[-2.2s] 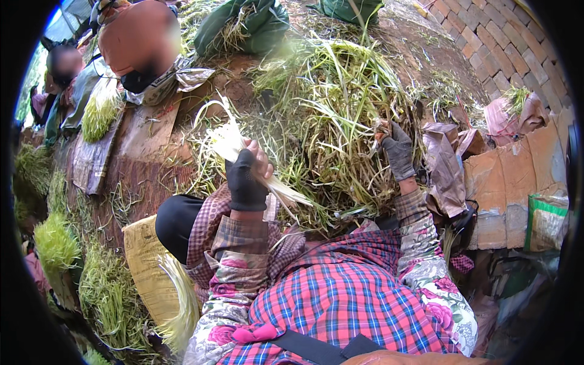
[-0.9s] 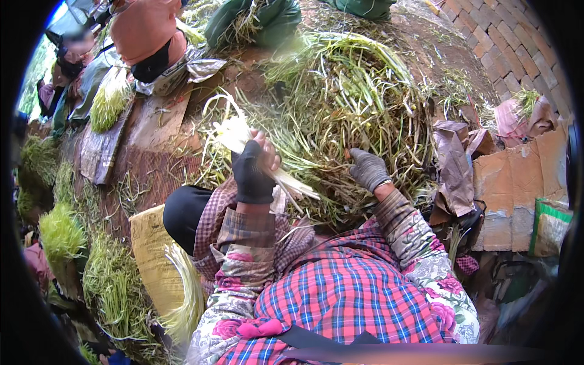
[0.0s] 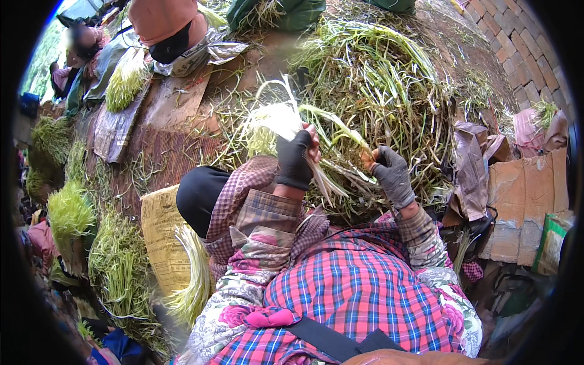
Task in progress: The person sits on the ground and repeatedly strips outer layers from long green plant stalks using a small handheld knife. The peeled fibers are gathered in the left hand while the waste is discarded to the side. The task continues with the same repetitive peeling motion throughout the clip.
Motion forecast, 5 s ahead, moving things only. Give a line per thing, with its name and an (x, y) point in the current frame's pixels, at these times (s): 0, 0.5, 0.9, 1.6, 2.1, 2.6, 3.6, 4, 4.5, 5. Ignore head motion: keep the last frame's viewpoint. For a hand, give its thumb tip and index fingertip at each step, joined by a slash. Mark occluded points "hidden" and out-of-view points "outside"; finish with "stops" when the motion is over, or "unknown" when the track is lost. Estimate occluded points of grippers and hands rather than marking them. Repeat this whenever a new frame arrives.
bundle of peeled pale stalks: (292, 135) (309, 136) (319, 136) (306, 131) (312, 133) (323, 138) (277, 136) (292, 135) (311, 136) (295, 131)
single green stalk: (347, 133) (340, 142) (345, 140) (333, 142) (351, 134) (349, 152) (324, 152) (323, 155) (340, 134) hidden
left hand: (311, 127)/(308, 124) (337, 145)/(331, 140) (344, 152)/(337, 142) (333, 143)/(330, 143) (339, 146)/(334, 138) (349, 156)/(346, 148) (295, 133)/(290, 129) (313, 134)/(305, 130) (331, 137)/(328, 131) (309, 129)/(306, 125)
right hand: (366, 164)/(369, 161) (357, 172)/(358, 161) (353, 163)/(355, 162) (352, 173)/(341, 172) (366, 172)/(361, 171) (362, 168)/(358, 164) (440, 190)/(450, 169) (372, 178)/(383, 145) (370, 169)/(365, 177) (394, 127)/(404, 117)

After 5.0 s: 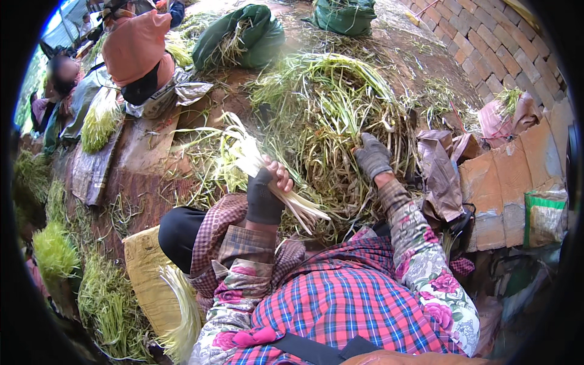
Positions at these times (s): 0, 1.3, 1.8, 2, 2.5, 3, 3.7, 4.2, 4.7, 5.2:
bundle of peeled pale stalks: (259, 168) (239, 166) (234, 165) (239, 164) (238, 164) (231, 165) (228, 169) stops
left hand: (271, 164)/(268, 160) (252, 163)/(250, 157) (251, 163)/(250, 158) (256, 163)/(252, 158) (253, 162)/(252, 157) (246, 161)/(244, 156) (240, 162)/(241, 156) (238, 162)/(238, 156) (233, 161)/(231, 155) (237, 162)/(237, 156)
right hand: (354, 149)/(363, 138) (289, 209)/(291, 198) (316, 133)/(338, 108) (316, 137)/(332, 120) (319, 237)/(314, 218) (369, 176)/(373, 175) (390, 161)/(389, 154) (396, 159)/(396, 157) (387, 141)/(388, 127) (347, 159)/(347, 159)

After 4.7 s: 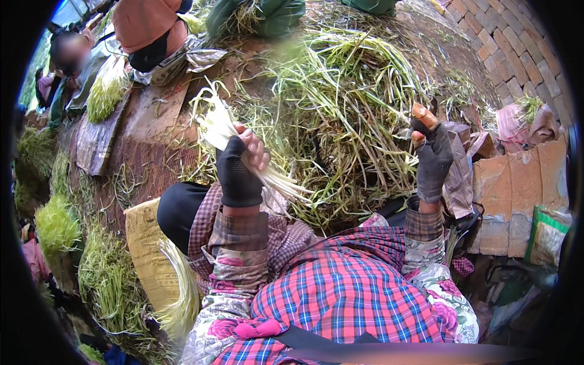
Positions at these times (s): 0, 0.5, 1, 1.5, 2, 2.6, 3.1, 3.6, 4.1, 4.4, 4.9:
bundle of peeled pale stalks: (232, 142) (236, 145) (244, 140) (288, 143) (295, 147) (296, 146) (269, 143) (248, 137) (247, 141) (230, 141) (267, 147)
single green stalk: hidden (349, 128) (344, 127) (332, 152) (324, 158) (322, 149) (311, 170) (317, 148) (306, 151) (294, 151) (308, 160)
left hand: (243, 134)/(242, 126) (248, 135)/(248, 128) (257, 135)/(256, 129) (314, 150)/(310, 146) (321, 159)/(316, 152) (321, 162)/(315, 148) (294, 149)/(283, 135) (282, 134)/(265, 125) (274, 137)/(259, 127) (252, 132)/(238, 123) (287, 145)/(278, 130)
right hand: (415, 128)/(417, 114) (366, 141)/(366, 141) (358, 155)/(359, 150) (348, 193)/(345, 180) (338, 196)/(333, 184) (334, 171)/(334, 174) (347, 218)/(350, 216) (403, 163)/(403, 166) (352, 185)/(356, 187) (427, 185)/(426, 181) (324, 176)/(328, 174)

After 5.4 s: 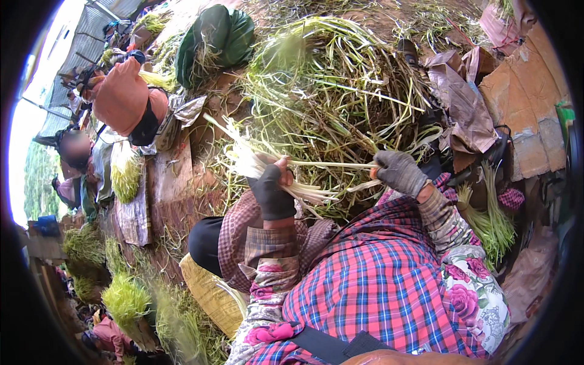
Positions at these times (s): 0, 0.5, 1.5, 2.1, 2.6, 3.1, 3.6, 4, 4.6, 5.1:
bundle of peeled pale stalks: (259, 168) (239, 173) (233, 177) (267, 159) (221, 180) (221, 177) (232, 172) (235, 171) (234, 172) (254, 163)
single green stalk: (319, 164) (307, 162) (301, 158) (302, 170) hidden hidden hidden hidden hidden hidden
left hand: (280, 161)/(265, 152) (249, 163)/(237, 155) (239, 165)/(227, 159) (289, 156)/(288, 149) (227, 167)/(222, 164) (230, 167)/(225, 164) (245, 160)/(241, 158) (246, 160)/(242, 158) (245, 161)/(241, 157) (274, 156)/(269, 154)
right hand: (375, 171)/(380, 167) (381, 154)/(378, 128) (412, 153)/(412, 154) (321, 185)/(316, 179) (328, 195)/(328, 188) (397, 98)/(389, 92) (363, 132)/(365, 133) (345, 166)/(343, 158) (340, 170)/(345, 168) (338, 179)/(341, 172)

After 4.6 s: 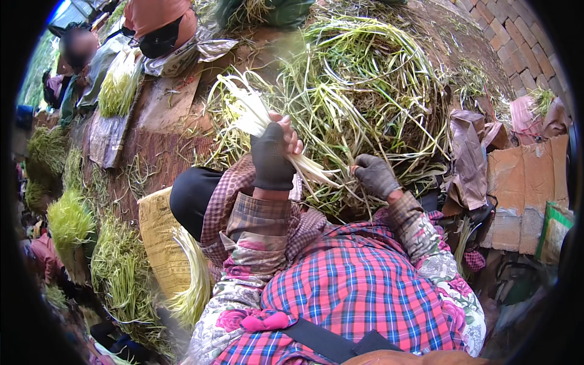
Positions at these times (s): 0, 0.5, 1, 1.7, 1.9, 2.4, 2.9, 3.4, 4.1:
bundle of peeled pale stalks: (263, 126) (286, 126) (312, 131) (311, 126) (314, 127) (328, 131) (327, 130) (283, 124) (275, 124)
single green stalk: (327, 146) (338, 146) (339, 159) (339, 157) (342, 156) (348, 148) (336, 153) (324, 158) (323, 133)
left hand: (282, 120)/(278, 114) (310, 129)/(305, 124) (338, 147)/(331, 145) (340, 144)/(332, 135) (341, 147)/(335, 135) (345, 154)/(340, 136) (339, 149)/(332, 133) (301, 125)/(303, 123) (293, 119)/(293, 115)
right hand: (353, 170)/(356, 169) (360, 178)/(365, 173) (351, 186)/(350, 179) (365, 174)/(373, 173) (361, 166)/(361, 157) (356, 158)/(359, 158) (402, 138)/(393, 139) (342, 184)/(340, 185) (355, 161)/(348, 170)

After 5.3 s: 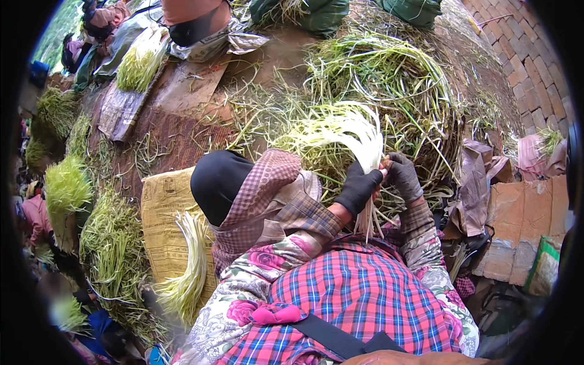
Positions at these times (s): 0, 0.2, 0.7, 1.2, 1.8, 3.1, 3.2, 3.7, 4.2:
bundle of peeled pale stalks: (365, 153) (374, 157) (356, 145) (327, 123) (322, 125) (351, 136) (353, 137) (348, 135) (307, 117)
heap of unpeeled green stalks: (388, 108) (388, 108) (388, 108) (391, 118) stops
single green stalk: hidden hidden hidden hidden (383, 129) (371, 141) (371, 142) (367, 144) (362, 153)
left hand: (384, 172)/(382, 168) (388, 177)/(387, 170) (385, 192)/(380, 182) (342, 129)/(344, 125) (335, 125)/(335, 122) (373, 160)/(366, 146) (375, 162)/(367, 148) (366, 157)/(361, 140) (332, 126)/(325, 118)
right hand: (384, 165)/(380, 165) (389, 166)/(387, 163) (375, 143)/(373, 139) (456, 108)/(462, 109) (389, 159)/(395, 154) (369, 174)/(375, 172) (366, 174)/(372, 171) (373, 167)/(373, 167) (422, 178)/(424, 177)

